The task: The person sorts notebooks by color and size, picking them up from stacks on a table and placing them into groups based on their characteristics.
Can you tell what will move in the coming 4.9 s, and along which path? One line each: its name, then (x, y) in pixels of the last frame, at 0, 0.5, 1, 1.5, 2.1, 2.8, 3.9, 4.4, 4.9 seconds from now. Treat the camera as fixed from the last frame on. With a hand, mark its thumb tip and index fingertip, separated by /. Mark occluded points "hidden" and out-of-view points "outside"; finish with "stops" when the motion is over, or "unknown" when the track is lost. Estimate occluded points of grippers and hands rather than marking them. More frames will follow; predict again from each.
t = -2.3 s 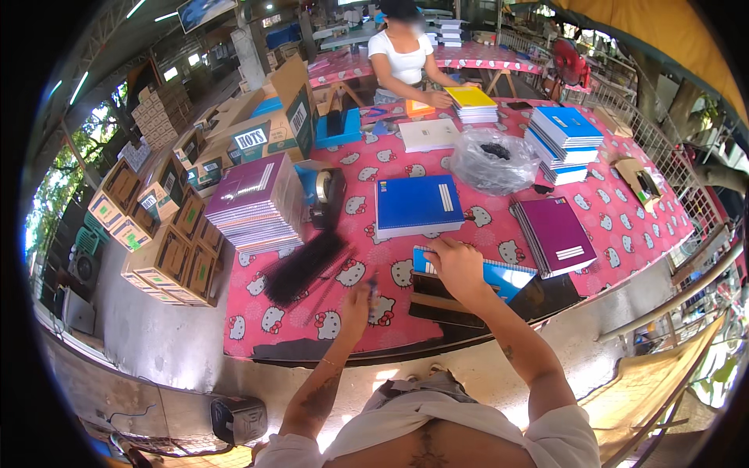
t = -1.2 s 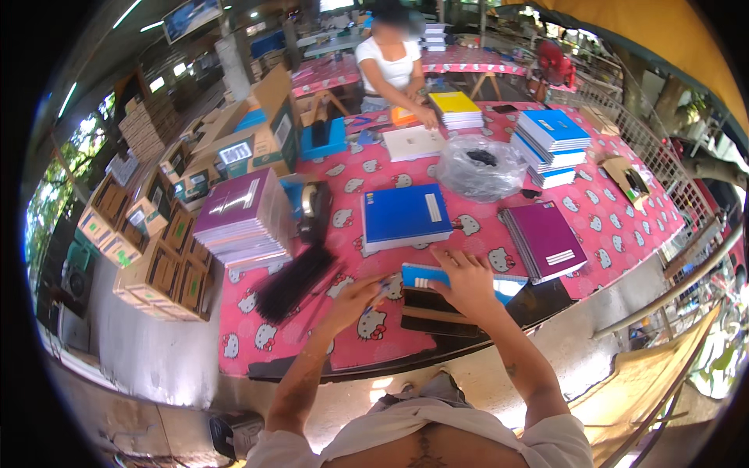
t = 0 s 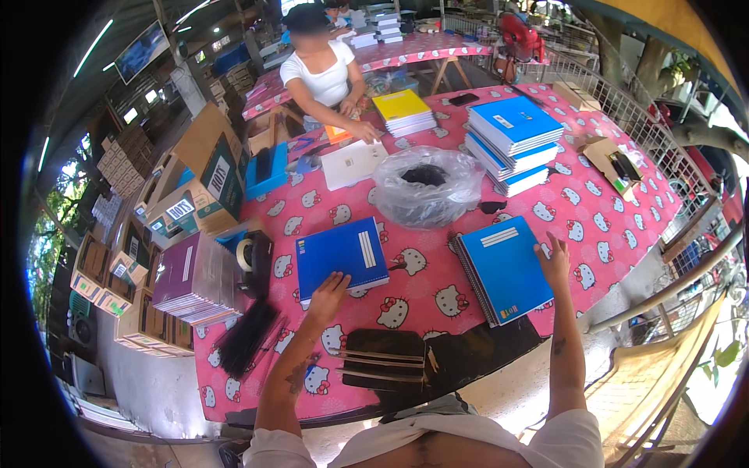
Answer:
dark blue notebook: (339, 256) (343, 254) (340, 254) (333, 257) (326, 277) (343, 284) (393, 342) (395, 340) (374, 341)
left hand: (347, 291)/(348, 277) (350, 279)/(353, 270) (348, 275)/(350, 269) (344, 281)/(342, 270) (283, 240)/(283, 232) (350, 311)/(350, 299) (376, 361)/(397, 344) (383, 357)/(396, 343) (316, 355)/(289, 330)
right hand: (534, 248)/(548, 234) (405, 316)/(409, 293) (393, 286)/(394, 269) (371, 264)/(376, 246) (391, 272)/(406, 248) (384, 272)/(377, 269) (426, 352)/(432, 335) (425, 353)/(433, 331) (402, 357)/(422, 332)

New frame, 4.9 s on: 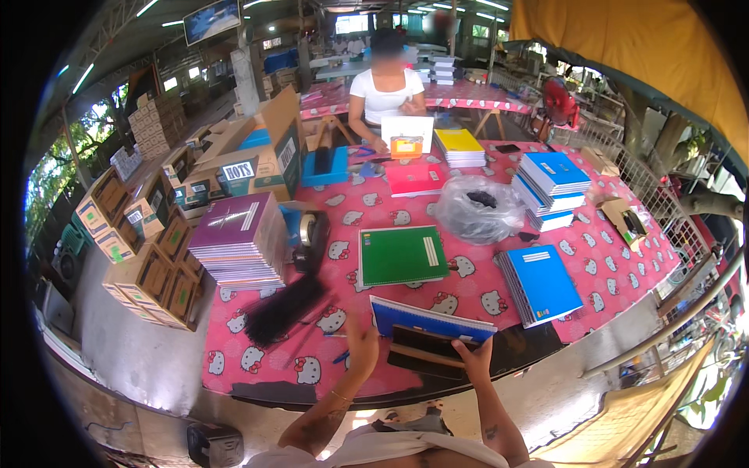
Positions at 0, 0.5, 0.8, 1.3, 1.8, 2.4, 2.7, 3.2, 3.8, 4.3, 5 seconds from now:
dark blue notebook: (431, 324) (450, 322) (445, 328) (450, 323) (450, 323) (449, 323) (449, 324) (450, 323) (442, 321) (442, 319) (451, 319)
black spiral binding coil: hidden hidden hidden hidden (329, 323) (357, 318) (359, 313) (359, 301) (363, 292) (380, 294) (415, 302)
left hand: (377, 328)/(356, 299) (334, 311)/(328, 299) (331, 310)/(325, 304) (330, 306)/(326, 301) (364, 312)/(363, 296) (384, 314)/(383, 306) (388, 313)/(389, 303) (397, 312)/(398, 299) (412, 350)/(393, 316) (422, 325)/(406, 289) (428, 319)/(409, 283)
right hand: (455, 340)/(475, 321) (474, 337)/(490, 317) (429, 342)/(438, 313) (407, 309)/(407, 301) (403, 309)/(402, 302) (404, 307)/(403, 304) (403, 312)/(404, 309) (416, 316)/(414, 309) (425, 315)/(422, 308) (445, 315)/(445, 307) (439, 315)/(439, 308)

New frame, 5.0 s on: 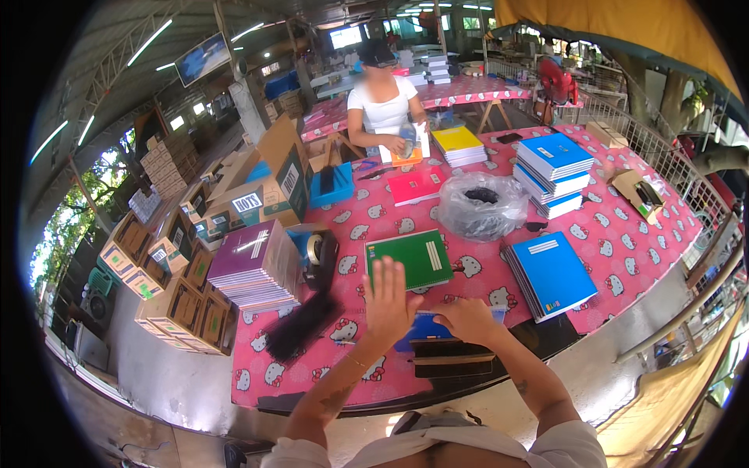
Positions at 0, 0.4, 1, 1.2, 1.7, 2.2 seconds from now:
black spiral binding coil: (410, 311) (414, 317) (434, 317) stops
left hand: (425, 327)/(401, 294) (437, 342)/(421, 308) (453, 326)/(439, 296) (452, 345)/(442, 310) (460, 360)/(456, 325) (475, 346)/(469, 309)
right hand: (435, 322)/(435, 314) (435, 321)/(434, 299) (473, 333)/(472, 324) (473, 330)/(473, 322) (466, 329)/(466, 320) (464, 335)/(463, 322)

